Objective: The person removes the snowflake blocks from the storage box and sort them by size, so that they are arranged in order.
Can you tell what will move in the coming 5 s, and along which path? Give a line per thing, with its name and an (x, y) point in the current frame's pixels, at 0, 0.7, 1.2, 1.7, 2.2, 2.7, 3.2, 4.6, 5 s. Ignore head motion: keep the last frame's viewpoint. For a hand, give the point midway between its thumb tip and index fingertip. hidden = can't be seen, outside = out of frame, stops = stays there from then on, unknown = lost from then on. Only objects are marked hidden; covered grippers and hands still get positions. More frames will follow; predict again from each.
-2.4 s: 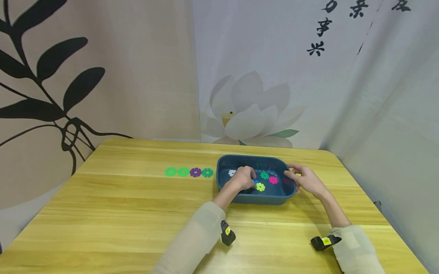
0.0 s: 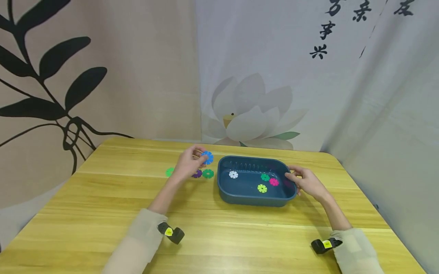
blue snowflake block: (207, 158) (171, 162) (159, 168) (160, 171) stops
white snowflake block: (233, 174) (233, 174) (233, 174) (233, 174) (233, 174) (233, 174) (233, 174) hidden (243, 177)
left hand: (203, 155) (167, 158) (155, 164) (154, 169) (154, 167) (170, 161) (192, 158) (240, 169) (239, 176)

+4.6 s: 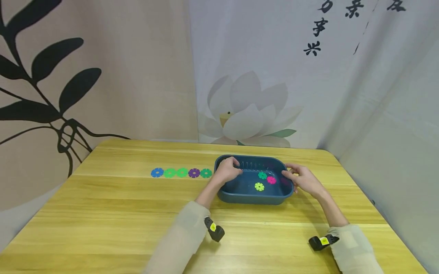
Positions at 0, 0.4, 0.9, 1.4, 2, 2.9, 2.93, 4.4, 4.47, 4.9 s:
white snowflake block: hidden (240, 176) (243, 181) (247, 172) (239, 164) (195, 154) (193, 154) (145, 170) stops
left hand: (237, 168) (236, 175) (238, 181) (243, 172) (235, 164) (190, 152) (188, 153) (142, 169) stops

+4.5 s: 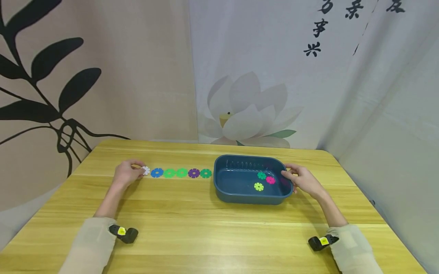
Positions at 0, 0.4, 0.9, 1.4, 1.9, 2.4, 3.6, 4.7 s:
left hand: (141, 169) (141, 171) (147, 165) (167, 161) (195, 161) (222, 160) (256, 179) (256, 181)

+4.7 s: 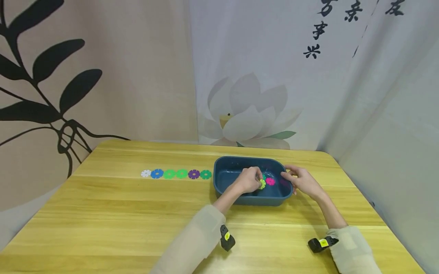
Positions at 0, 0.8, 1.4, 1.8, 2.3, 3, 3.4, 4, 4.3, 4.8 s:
yellow snowflake block: (261, 184) (250, 173) (225, 164) (210, 161) (189, 160) (157, 161) (141, 164) (135, 171) stops
left hand: (256, 182) (246, 171) (221, 162) (206, 159) (184, 158) (152, 159) (137, 162) (130, 169) stops

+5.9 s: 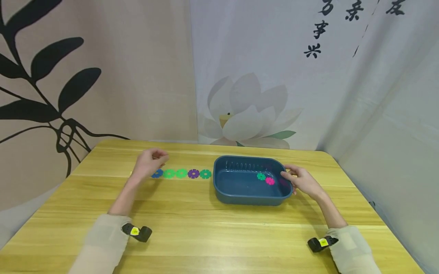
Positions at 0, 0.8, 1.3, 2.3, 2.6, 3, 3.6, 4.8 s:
dark green snowflake block: (261, 177) (261, 177) (261, 177) (261, 177) (262, 177) (260, 183) (261, 182) (243, 168)
left hand: (164, 157) (211, 161) (236, 168) (259, 176) (259, 178) (256, 182) (257, 180) (237, 166)

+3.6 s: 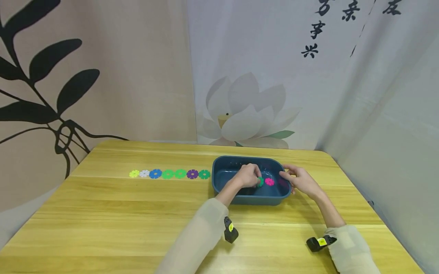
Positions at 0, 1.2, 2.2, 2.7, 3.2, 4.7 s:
dark green snowflake block: (260, 182) (241, 168) (192, 157) (163, 156) (131, 161) (123, 173)
left hand: (256, 180) (236, 166) (186, 155) (157, 154) (128, 159) (118, 169)

